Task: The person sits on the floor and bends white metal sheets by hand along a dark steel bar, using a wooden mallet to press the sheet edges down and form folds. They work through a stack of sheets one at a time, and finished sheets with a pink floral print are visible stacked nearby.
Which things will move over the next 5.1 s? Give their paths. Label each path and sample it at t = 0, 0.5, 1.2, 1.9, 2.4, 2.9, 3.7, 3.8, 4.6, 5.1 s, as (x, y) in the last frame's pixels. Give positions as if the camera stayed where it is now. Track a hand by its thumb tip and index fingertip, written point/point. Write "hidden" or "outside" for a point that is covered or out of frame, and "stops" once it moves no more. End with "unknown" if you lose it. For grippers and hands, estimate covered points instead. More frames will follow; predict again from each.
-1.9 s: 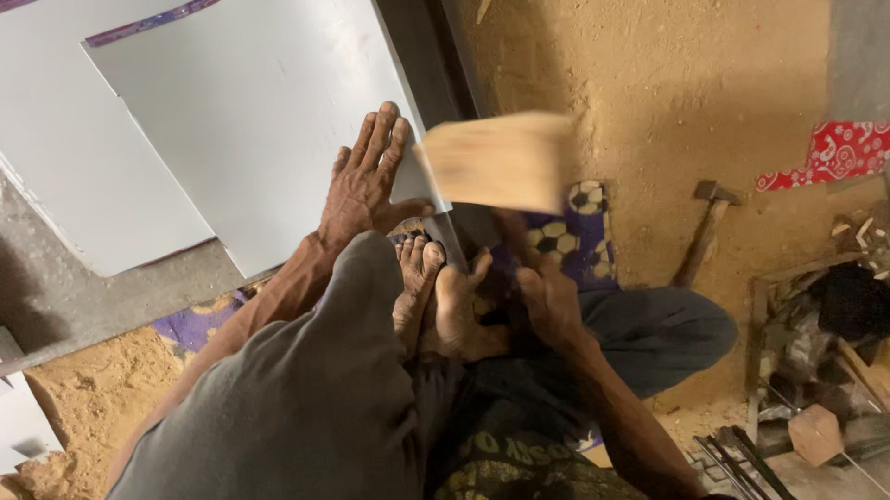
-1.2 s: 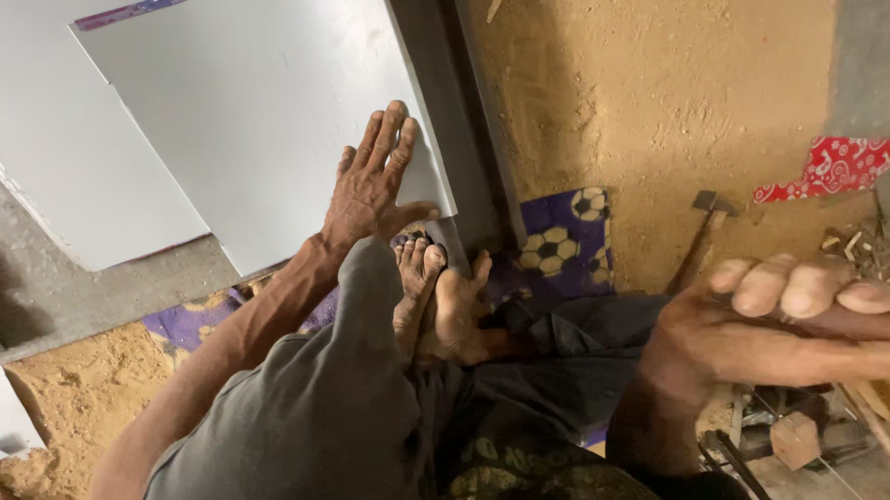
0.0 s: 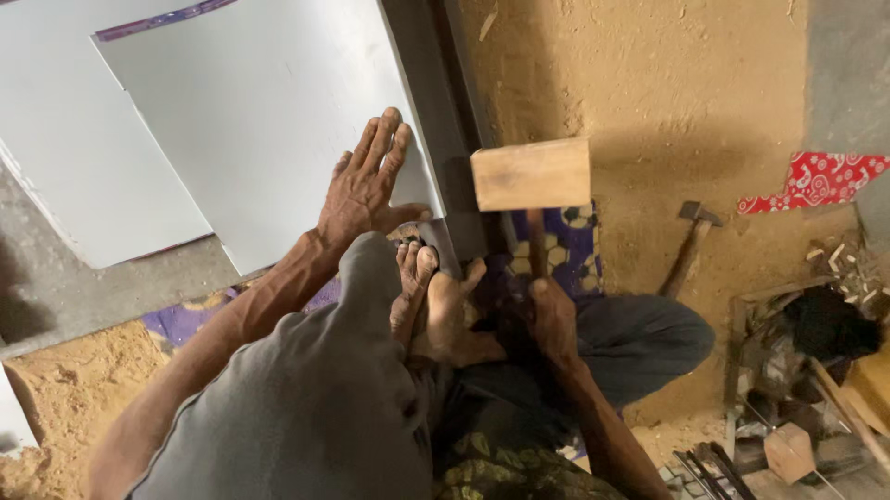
wooden mallet: (531, 181) (864, 262) (772, 97) (467, 18) (483, 67) (495, 135) (485, 174) stops
white and pink floral metal sheet: (264, 125) (269, 111) (272, 116) (282, 119) (337, 127) (351, 98) (314, 193) (301, 202) (305, 197) (331, 168)
left hand: (423, 216)/(405, 129) (365, 30)/(353, 0) (372, 39)/(357, 7) (382, 39)/(367, 9) (424, 59)/(402, 15) (427, 184)/(419, 138) (140, 238)/(166, 227) (152, 250)/(137, 225) (170, 240)/(121, 216) (179, 201)/(147, 185)
right hand: (549, 292)/(539, 307) (668, 313)/(621, 299) (592, 221)/(553, 228) (533, 156)/(513, 182) (523, 156)/(517, 178) (495, 125)/(510, 121) (419, 163)/(436, 134) (422, 175)/(437, 145) (445, 205)/(456, 185) (457, 189)/(471, 167)

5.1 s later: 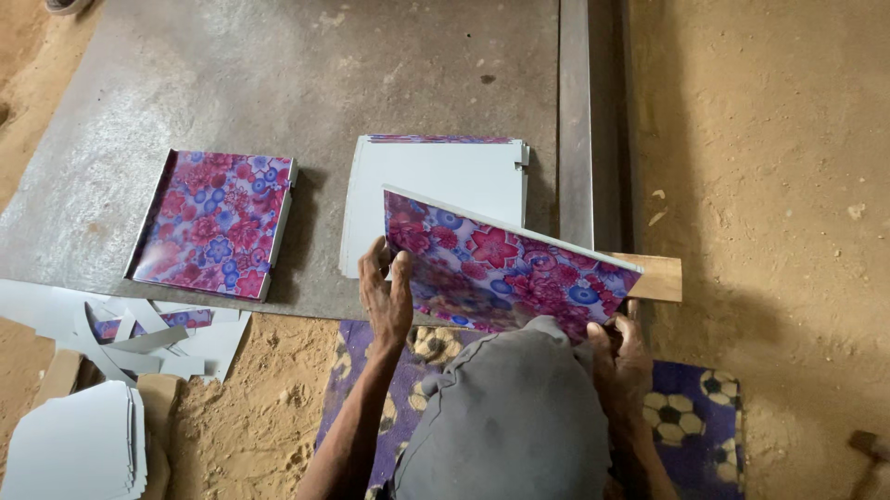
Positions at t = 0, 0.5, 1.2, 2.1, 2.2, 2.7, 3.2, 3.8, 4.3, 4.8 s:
white and pink floral metal sheet: (501, 274) (516, 271) (519, 275) (500, 289) (494, 290) (449, 290) (487, 276) (411, 237) (416, 249) (396, 199)
white and pink floral metal sheet: hidden hidden (515, 209) (491, 209) stops
left hand: (402, 254)/(383, 243) (410, 249)/(398, 259) (395, 248)/(402, 249) (372, 265)/(371, 277) (365, 266)/(366, 276) (341, 264)/(356, 283) (368, 189)/(379, 214) (315, 244)/(321, 263) (310, 272)/(320, 268) (318, 256)/(323, 247)
right hand: (593, 328)/(610, 318) (594, 321)/(625, 316) (599, 319)/(625, 316) (583, 340)/(612, 336) (581, 337)/(608, 335) (555, 336)/(582, 331) (550, 263)/(563, 254) (500, 302)/(522, 298) (524, 300)/(549, 285) (518, 280)/(545, 269)

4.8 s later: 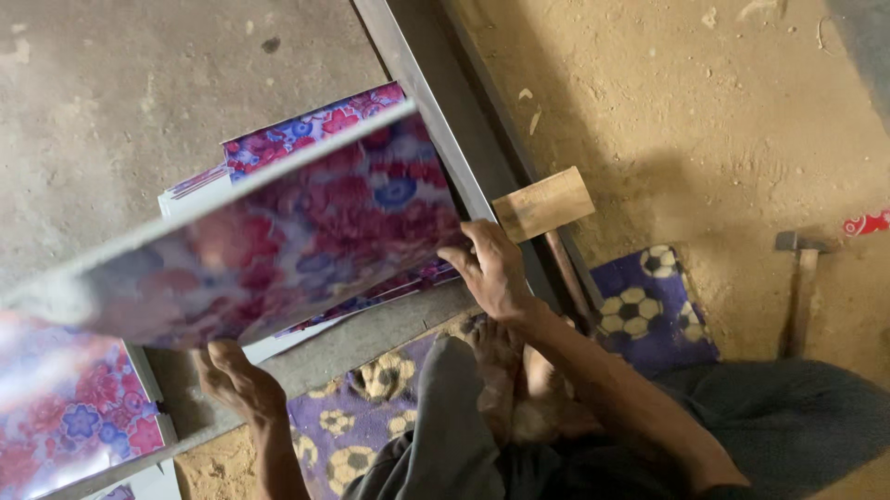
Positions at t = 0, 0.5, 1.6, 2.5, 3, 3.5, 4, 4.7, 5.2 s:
white and pink floral metal sheet: (264, 243) (290, 270) (338, 194) (334, 201) (344, 212) (257, 256) (70, 374) (73, 372) (75, 388)
left hand: (219, 350)/(223, 328) (239, 354)/(244, 341) (258, 223)/(252, 227) (287, 254)/(247, 247) (268, 247)/(280, 254) (255, 353)/(260, 369) (123, 442)/(110, 461) (204, 313)/(146, 301) (197, 320)/(128, 312)
right hand: (441, 255)/(460, 231) (454, 268)/(466, 246) (434, 188)/(442, 161) (440, 220)/(455, 184) (469, 226)/(461, 209) (466, 193)/(452, 172) (471, 224)/(464, 205) (503, 257)/(501, 240) (479, 261)/(484, 238)

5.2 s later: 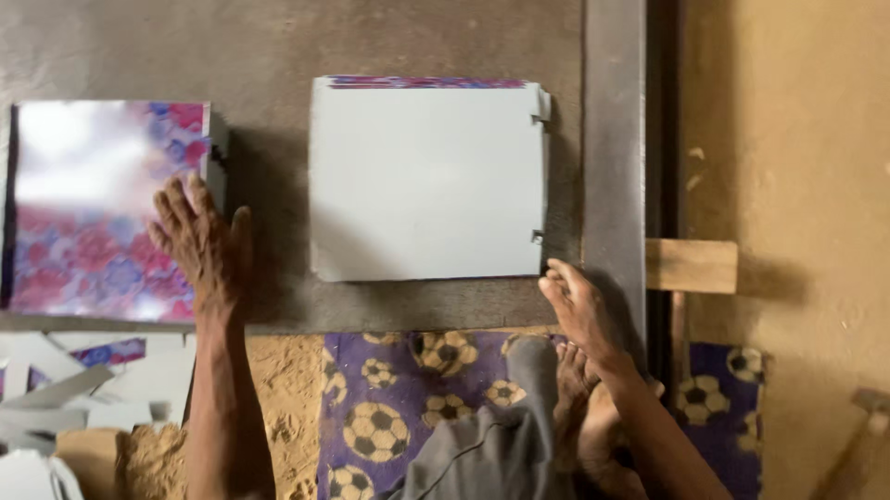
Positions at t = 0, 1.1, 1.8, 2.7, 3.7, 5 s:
bunch of notched white metal sheets: (427, 183) (395, 184) (395, 182) (442, 219) (464, 223) (526, 239)
left hand: (252, 215)/(196, 178) (272, 267)/(270, 269) (271, 259)/(264, 275) (328, 338)/(330, 339) (338, 371)/(335, 358) (392, 335)/(393, 330)
right hand: (543, 281)/(551, 261) (491, 288)/(515, 261) (502, 281)/(507, 263) (542, 315)/(540, 296) (562, 319)/(556, 293) (628, 358)/(620, 345)

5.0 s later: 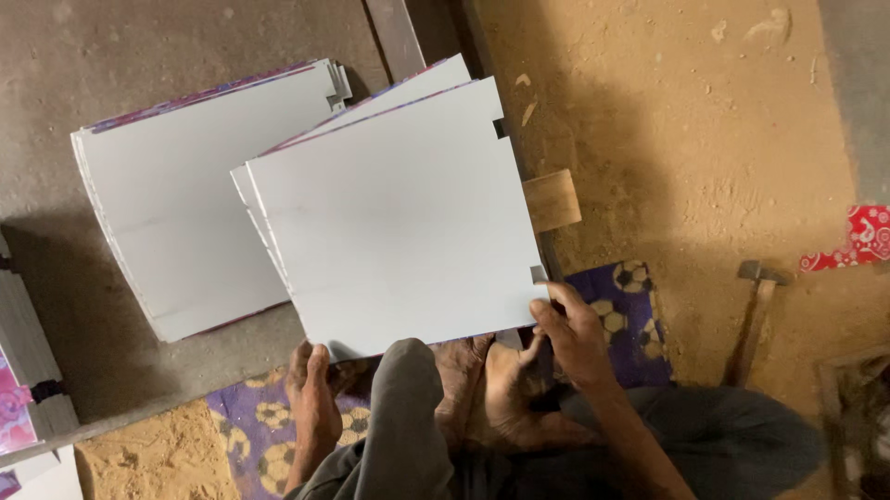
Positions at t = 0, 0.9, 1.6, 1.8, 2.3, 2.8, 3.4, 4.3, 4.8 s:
bunch of notched white metal sheets: (394, 222) (377, 207) (374, 219) (373, 225) (372, 225) (364, 227) (354, 225) (355, 216) (342, 210)
left hand: (315, 355)/(320, 347) (311, 353)/(299, 336) (305, 360)/(290, 356) (300, 368)/(286, 361) (300, 376)/(287, 366) (295, 369)/(283, 357) (287, 376)/(280, 364) (462, 279)/(501, 229) (445, 275)/(471, 229)
right hand: (532, 304)/(528, 292) (533, 281)/(540, 255) (534, 300)/(538, 280) (532, 300)/(535, 280) (530, 303)/(534, 281) (520, 303)/(520, 282) (507, 307)/(509, 288) (506, 298)/(505, 285) (491, 299)/(491, 279)

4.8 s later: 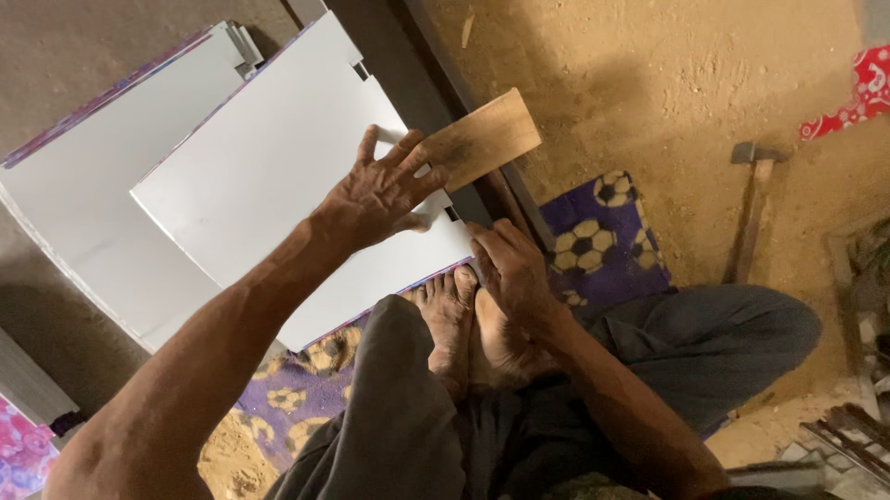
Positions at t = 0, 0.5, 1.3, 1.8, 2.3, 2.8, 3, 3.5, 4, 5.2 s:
wooden mallet: (480, 142) (490, 155) (567, 191) (573, 209) (658, 244) (795, 358) (532, 218) (719, 148) (525, 183) (470, 94)
bunch of notched white metal sheets: (303, 187) (301, 185) (290, 178) (292, 175) (284, 183) (286, 185) (288, 185) (290, 185) (299, 188) (347, 217)
left hand: (428, 229)/(444, 175) (431, 226)/(446, 172) (426, 218)/(439, 158) (426, 216)/(440, 156) (425, 216)/(436, 158) (422, 220)/(433, 161) (422, 221)/(434, 164) (424, 220)/(431, 163) (433, 226)/(445, 169) (381, 87)/(357, 50)
right hand: (476, 245)/(473, 225) (528, 243)/(543, 216) (598, 303)/(593, 312) (601, 308)/(606, 303) (616, 330)/(617, 325) (752, 387)/(705, 354) (592, 306)/(587, 302) (646, 280)/(614, 286) (565, 277)/(579, 283) (554, 195)/(549, 219)

